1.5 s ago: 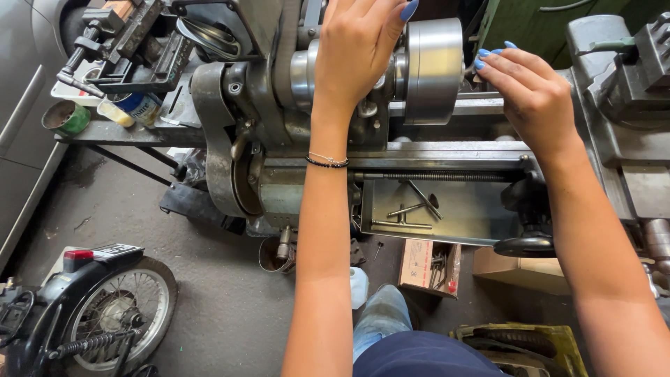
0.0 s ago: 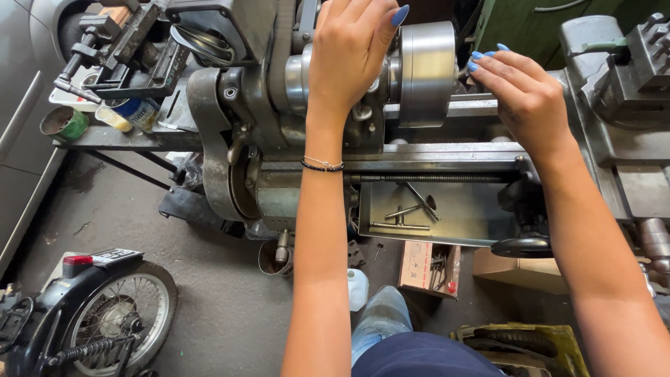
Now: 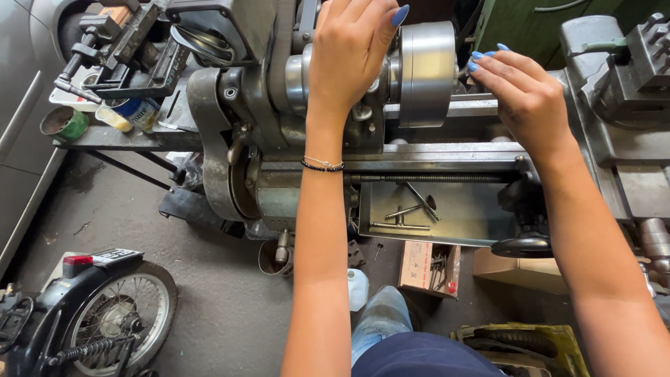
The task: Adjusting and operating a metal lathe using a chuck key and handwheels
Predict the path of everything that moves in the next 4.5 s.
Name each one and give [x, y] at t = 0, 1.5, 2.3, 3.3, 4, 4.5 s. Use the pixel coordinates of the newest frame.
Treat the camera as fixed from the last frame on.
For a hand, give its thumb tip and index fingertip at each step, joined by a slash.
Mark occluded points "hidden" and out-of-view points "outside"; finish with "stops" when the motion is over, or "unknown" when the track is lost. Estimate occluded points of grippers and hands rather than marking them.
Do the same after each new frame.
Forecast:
small piece of dark sandpaper: [472, 71] [471, 72] [500, 50] [478, 67] stops
right hand: [496, 70]/[472, 69] [491, 72]/[473, 68] [507, 52]/[507, 43] [491, 65]/[487, 67] [493, 66]/[483, 69] [491, 69]/[478, 73]

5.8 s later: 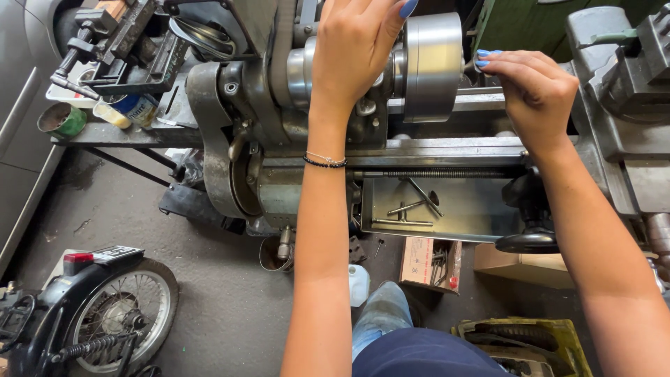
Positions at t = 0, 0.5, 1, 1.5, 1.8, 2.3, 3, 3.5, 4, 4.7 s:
small piece of dark sandpaper: [479, 63] [514, 41] [471, 169] [403, 207] hidden hidden hidden hidden hidden hidden
left hand: [401, 11]/outside [409, 10]/[399, 15] [411, 139]/[412, 121] [392, 205]/[391, 189] [233, 117]/[215, 96] [241, 66]/[200, 37] [242, 63]/[191, 39] [225, 69]/[213, 36] [212, 71]/[198, 43] [253, 118]/[247, 96]
right hand: [494, 63]/[483, 68] [519, 41]/[526, 33] [470, 172]/[470, 160] [408, 213]/[405, 203] [276, 132]/[267, 122] [208, 37]/[207, 50] [162, 17]/[202, 38] [229, 35]/[232, 40] [235, 32]/[235, 41] [249, 78]/[283, 107]

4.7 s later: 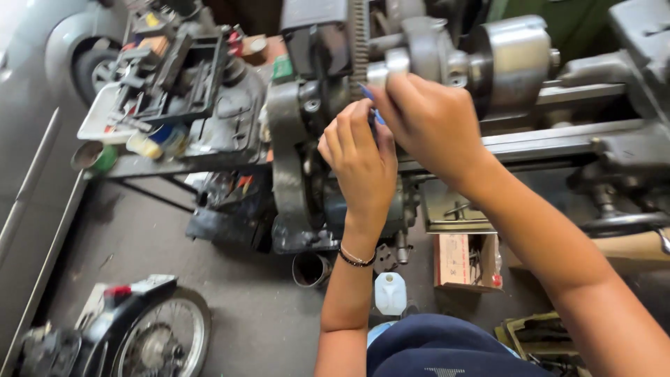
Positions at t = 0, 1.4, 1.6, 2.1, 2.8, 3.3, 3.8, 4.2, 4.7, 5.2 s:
left hand: [380, 122]/[369, 104] outside outside outside outside/[519, 3] outside/[519, 4] stops
right hand: [374, 87]/[406, 110] [611, 41]/[560, 46] [625, 41]/[565, 52] [615, 47]/[563, 73] [614, 35]/[550, 47] [607, 31]/[550, 82] [555, 74]/[558, 43] [551, 73]/[556, 46] [550, 80]/[557, 47] [554, 49]/[552, 46]

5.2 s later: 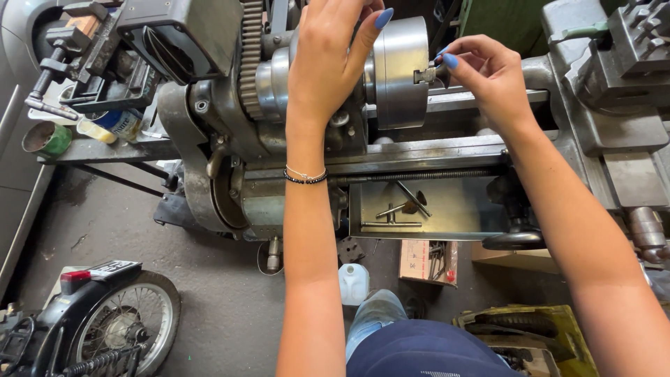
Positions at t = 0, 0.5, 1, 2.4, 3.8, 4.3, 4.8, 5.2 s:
T-handle chuck key: [392, 223] [392, 223] [392, 223] [392, 223] [389, 226] [403, 215] [437, 190] [476, 143]
left hand: [379, 15]/[377, 14] [382, 17]/[373, 18] [382, 17]/[378, 16] [352, 75]/[331, 42] [367, 217]/[373, 209] [373, 155]/[381, 141] outside/[415, 8] [424, 17]/[413, 30]
right hand: [445, 59]/[446, 54] [466, 46]/[451, 88] [445, 97]/[442, 54] [470, 56]/[468, 64] [405, 226]/[399, 219] [406, 227]/[405, 212] [433, 193]/[432, 191] [473, 136]/[470, 145]

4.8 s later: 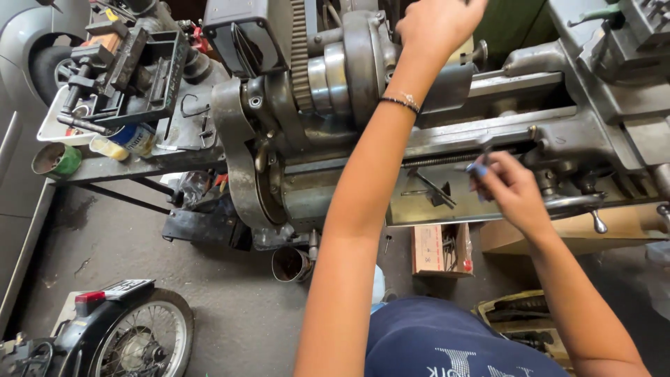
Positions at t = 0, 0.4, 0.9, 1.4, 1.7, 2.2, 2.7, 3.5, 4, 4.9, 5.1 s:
T-handle chuck key: [484, 165] [532, 113] [556, 95] [559, 91] [559, 95] [568, 92] [478, 44] [446, 56] stops
left hand: outside/[450, 4] [463, 10]/[447, 25] [477, 68]/[447, 37] [492, 45]/[442, 10] [470, 23]/[431, 15] [471, 41]/[442, 3] [481, 97]/[433, 76] [485, 150]/[477, 123] [491, 136]/[486, 114] [392, 166]/[397, 152] [389, 163]/[396, 151]
right hand: [479, 170]/[477, 169] [527, 108]/[521, 117] [551, 86]/[546, 93] [553, 77]/[551, 84] [557, 83]/[555, 89] [563, 75]/[561, 84] [466, 44]/[471, 50] [439, 52]/[457, 59] [443, 50]/[456, 58] [438, 47]/[457, 60] [449, 57]/[451, 56]

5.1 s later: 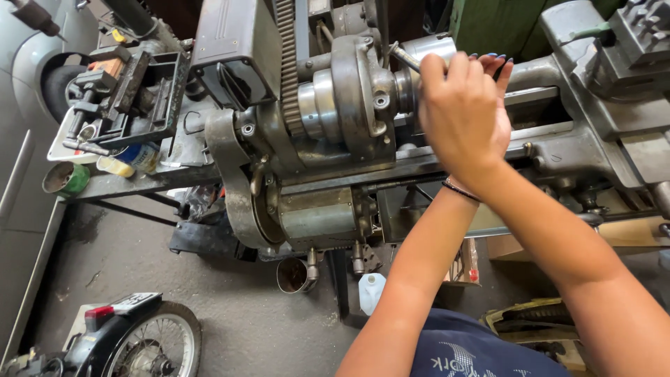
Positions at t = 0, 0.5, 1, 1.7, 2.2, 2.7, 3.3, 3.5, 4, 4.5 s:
metal engine valve: hidden hidden [506, 68] [538, 74] [484, 178] [470, 204] [506, 209] [536, 224] outside outside
T-handle chuck key: [434, 75] [429, 78] [445, 89] [452, 76] [448, 86] [442, 87] stops
left hand: [386, 179]/[393, 167] [471, 81]/[484, 70] [494, 60]/[511, 52] [572, 80]/[599, 90] [497, 183]/[500, 201] [457, 221]/[447, 227] [491, 219]/[494, 215] [524, 242]/[527, 215] [610, 311]/[621, 309] [660, 306]/[659, 298]
right hand: [439, 79]/[441, 78] [408, 68]/[427, 84] [421, 143]/[423, 109] [411, 132]/[420, 116] [408, 146]/[398, 117] [445, 154]/[442, 116] [496, 213]/[495, 207] [539, 221]/[532, 216] outside outside

